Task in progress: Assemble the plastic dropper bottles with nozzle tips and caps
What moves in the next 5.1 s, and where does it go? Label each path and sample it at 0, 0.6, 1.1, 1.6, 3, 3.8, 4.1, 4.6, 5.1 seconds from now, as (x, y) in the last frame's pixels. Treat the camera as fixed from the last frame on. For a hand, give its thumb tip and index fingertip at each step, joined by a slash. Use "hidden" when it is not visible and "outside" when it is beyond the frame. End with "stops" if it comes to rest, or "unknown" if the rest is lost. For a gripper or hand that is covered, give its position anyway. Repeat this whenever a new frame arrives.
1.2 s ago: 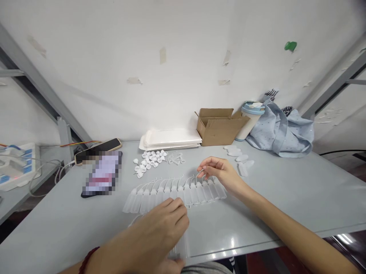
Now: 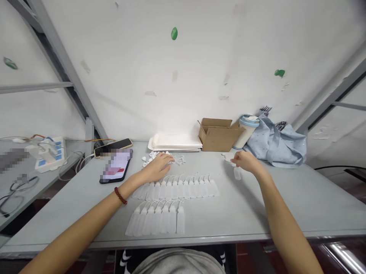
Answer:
translucent plastic bottle: (237, 174) (236, 173) (190, 177) (191, 175) (187, 175) (189, 226) (188, 223) (187, 220) (187, 220)
white nozzle tip with tether: hidden (169, 160) (183, 169) (187, 170) (189, 167) (190, 210) (189, 209) (188, 208) (186, 207)
left hand: (169, 165)/(175, 163) (169, 163)/(172, 166) (182, 168)/(185, 171) (184, 172)/(189, 169) (190, 185)/(189, 170) (188, 245)/(189, 218) (184, 239)/(181, 215) (185, 235)/(182, 211) (172, 168)/(177, 169)
right hand: (233, 159)/(234, 163) (234, 173)/(238, 174) (190, 181)/(189, 176) (190, 179)/(188, 173) (190, 180)/(189, 170) (205, 162)/(205, 163) (204, 164)/(204, 164) (204, 164)/(204, 164) (220, 159)/(217, 158)

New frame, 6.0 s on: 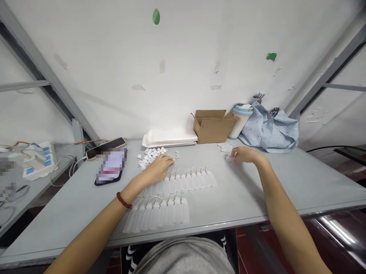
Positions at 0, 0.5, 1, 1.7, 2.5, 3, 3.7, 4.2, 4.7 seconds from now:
translucent plastic bottle: (230, 158) (220, 149) (188, 165) (187, 168) (187, 171) (188, 170) (188, 165) (189, 172) (188, 174)
white nozzle tip with tether: (173, 160) (172, 157) (183, 167) (184, 168) (184, 171) (185, 169) (185, 163) stops
left hand: (168, 166)/(176, 166) (170, 158)/(172, 158) (183, 170)/(183, 168) (182, 169)/(184, 170) (187, 173)/(184, 173) (188, 174)/(185, 170) (187, 175)/(188, 168) (191, 180)/(191, 164) (188, 179)/(191, 166)
right hand: (235, 162)/(233, 159) (219, 150)/(218, 149) (192, 167)/(186, 164) (189, 170)/(185, 167) (189, 174)/(183, 170) (188, 174)/(183, 165) (190, 170)/(189, 164) (190, 164)/(183, 166) (191, 163)/(182, 166)

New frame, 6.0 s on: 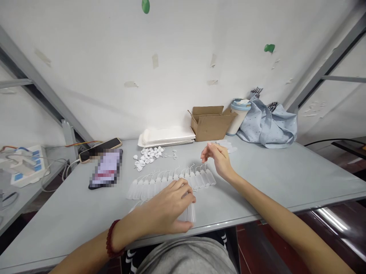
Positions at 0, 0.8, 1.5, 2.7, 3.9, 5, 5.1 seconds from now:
translucent plastic bottle: hidden hidden (219, 144) (210, 152) (185, 165) (186, 168) (185, 169)
white nozzle tip with tether: hidden hidden hidden (169, 153) (176, 168) stops
left hand: (190, 224)/(194, 208) (190, 212)/(190, 199) (166, 160)/(169, 159) (164, 147)/(171, 153) (178, 166)/(177, 175) (179, 168)/(179, 178) (179, 168)/(179, 179)
right hand: (208, 142)/(204, 155) (210, 140)/(206, 154) (226, 145)/(218, 142) (216, 153)/(210, 149) (192, 167)/(184, 162) (190, 172)/(179, 162) (191, 173)/(179, 164)

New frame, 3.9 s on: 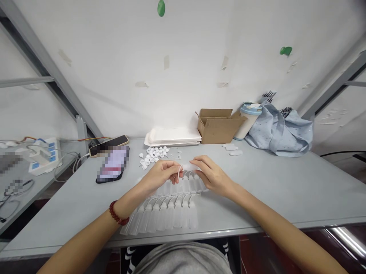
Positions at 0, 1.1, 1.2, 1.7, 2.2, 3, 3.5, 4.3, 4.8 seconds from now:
translucent plastic bottle: (190, 167) (191, 170) (190, 171) (191, 171) (191, 172) (190, 171) (189, 176) (192, 181) (193, 185)
white nozzle tip with tether: (181, 169) (183, 171) (183, 170) (184, 170) (186, 170) (187, 169) (189, 166) (190, 170) (192, 174)
left hand: (183, 167)/(182, 176) (184, 170)/(183, 180) (184, 170)/(183, 180) (185, 170)/(184, 181) (186, 169)/(184, 180) (188, 172)/(184, 181) (188, 181)/(189, 168) (194, 185)/(194, 170) (190, 192)/(196, 174)
right hand: (197, 169)/(189, 163) (195, 175)/(185, 164) (195, 176)/(184, 165) (195, 176)/(184, 166) (194, 177)/(185, 167) (193, 181)/(184, 167) (192, 181)/(182, 170) (194, 171)/(184, 171) (194, 176)/(188, 182)

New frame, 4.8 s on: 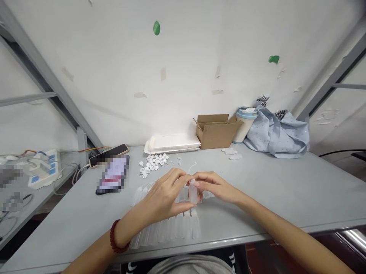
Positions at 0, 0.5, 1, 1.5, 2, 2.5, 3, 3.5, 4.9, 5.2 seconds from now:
translucent plastic bottle: (193, 193) (194, 197) (194, 200) (202, 228) stops
translucent plastic bottle: (236, 157) (236, 157) (236, 157) (236, 157) (236, 157) (236, 157) (236, 157) hidden (204, 161) (190, 180)
white nozzle tip with tether: (192, 181) (193, 183) (194, 186) (201, 212) stops
white nozzle tip with tether: hidden hidden hidden hidden hidden hidden hidden (179, 164) (172, 165) (180, 178)
left hand: (190, 200)/(195, 182) (192, 202)/(197, 181) (194, 211)/(197, 189) (204, 250)/(204, 217) (212, 249)/(202, 216) (206, 246)/(198, 216) (209, 250)/(200, 213) (174, 166)/(173, 169) (172, 165)/(174, 170) (180, 175)/(181, 185)
right hand: (193, 184)/(188, 190) (194, 181)/(189, 191) (195, 182)/(191, 199) (215, 156)/(210, 171) (211, 156)/(206, 173) (209, 157)/(203, 174) (210, 155)/(204, 171) (228, 151)/(222, 152) (204, 165)/(201, 162) (192, 182)/(187, 179)

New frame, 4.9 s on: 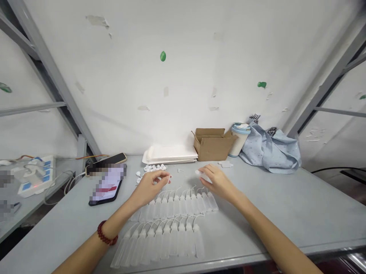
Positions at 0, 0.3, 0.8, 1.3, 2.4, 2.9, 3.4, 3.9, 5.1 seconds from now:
translucent plastic bottle: (201, 174) (187, 193) (185, 195) (185, 195) (186, 193) (185, 195) (187, 202) (187, 200) (205, 244)
white nozzle tip with tether: (170, 177) (178, 191) (179, 194) (181, 193) (183, 192) (183, 194) (185, 191) (186, 189) hidden
left hand: (170, 177)/(172, 182) (178, 188)/(178, 199) (177, 193)/(177, 206) (179, 193)/(177, 209) (181, 192)/(183, 206) (182, 195)/(181, 210) (184, 203)/(183, 196) (186, 207)/(186, 195) (209, 260)/(202, 234)
right hand: (201, 179)/(198, 175) (189, 196)/(184, 193) (187, 198)/(182, 193) (187, 198)/(182, 193) (190, 199)/(182, 189) (190, 201)/(181, 192) (188, 197)/(183, 191) (190, 197)/(183, 194) (210, 177)/(204, 179)

